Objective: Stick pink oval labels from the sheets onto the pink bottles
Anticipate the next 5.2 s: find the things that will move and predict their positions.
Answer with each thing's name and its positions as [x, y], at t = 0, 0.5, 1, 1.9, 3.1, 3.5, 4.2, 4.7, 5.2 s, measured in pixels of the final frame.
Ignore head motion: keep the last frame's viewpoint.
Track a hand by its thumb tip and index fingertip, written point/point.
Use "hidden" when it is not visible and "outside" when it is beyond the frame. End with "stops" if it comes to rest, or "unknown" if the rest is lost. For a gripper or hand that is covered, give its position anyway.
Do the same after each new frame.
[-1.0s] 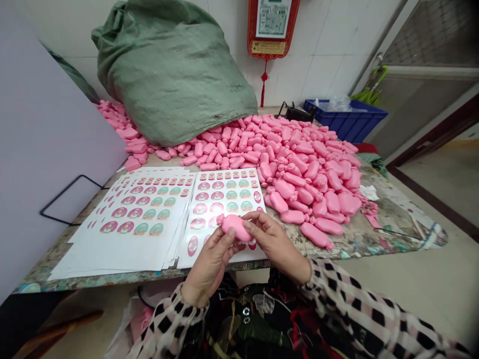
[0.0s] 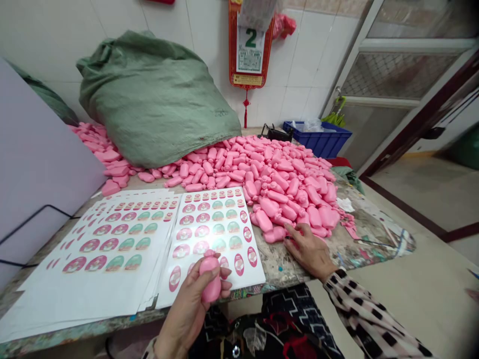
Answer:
pink plastic bottle: [210, 278] [176, 272] [151, 295] [153, 281] [244, 229] stops
small metal tweezers: hidden [261, 247] [252, 256] [257, 228] [249, 212] [247, 211] [249, 212] [248, 212] hidden
left hand: [218, 266]/[217, 258] [193, 260]/[186, 253] [165, 268]/[166, 263] [171, 266]/[166, 263] [248, 232]/[249, 225] [250, 236]/[247, 224] stops
right hand: [289, 240]/[287, 225] [264, 251]/[260, 244] [247, 256]/[247, 239] [255, 234]/[255, 222] [254, 214]/[250, 213] [250, 210]/[250, 210] [251, 211]/[250, 211] stops

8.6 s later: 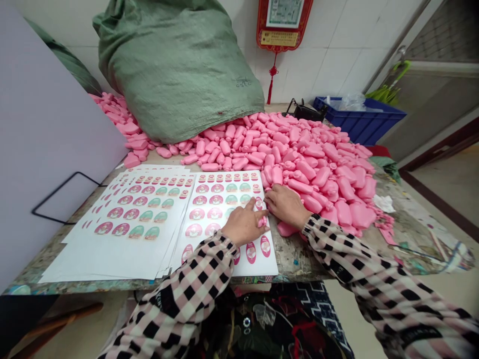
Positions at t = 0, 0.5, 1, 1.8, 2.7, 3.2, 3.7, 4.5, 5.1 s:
pink plastic bottle: [262, 222] [262, 221] [263, 221] [266, 225] [265, 224] [244, 236] [246, 242] stops
pink oval label: [259, 202] [259, 202] [259, 203] [259, 202] [260, 198] [261, 227] [249, 245] stops
left hand: [269, 229]/[268, 212] [270, 229]/[267, 211] [271, 228]/[267, 206] [273, 231]/[267, 206] [273, 232]/[268, 209] [234, 209]/[252, 216] [238, 214]/[259, 220] [238, 213]/[262, 217] [232, 215]/[261, 215]
right hand: [266, 199]/[268, 200] [262, 199]/[267, 200] [263, 199]/[267, 201] [262, 199]/[267, 200] [264, 195]/[270, 196] [272, 229]/[276, 229] [256, 247]/[264, 247] stops

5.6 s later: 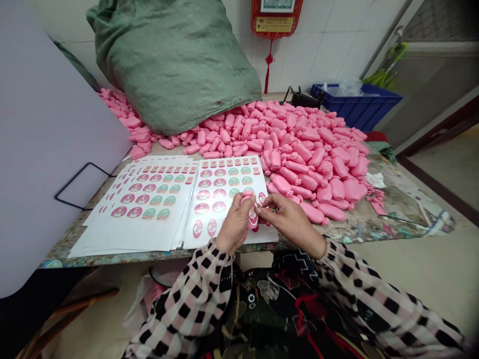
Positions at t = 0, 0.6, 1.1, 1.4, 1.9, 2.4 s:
right hand: [258, 209]/[262, 210] [251, 205]/[256, 197] [258, 215]/[262, 199] [257, 216]/[262, 200] [255, 220]/[261, 203] [260, 207]/[258, 202]

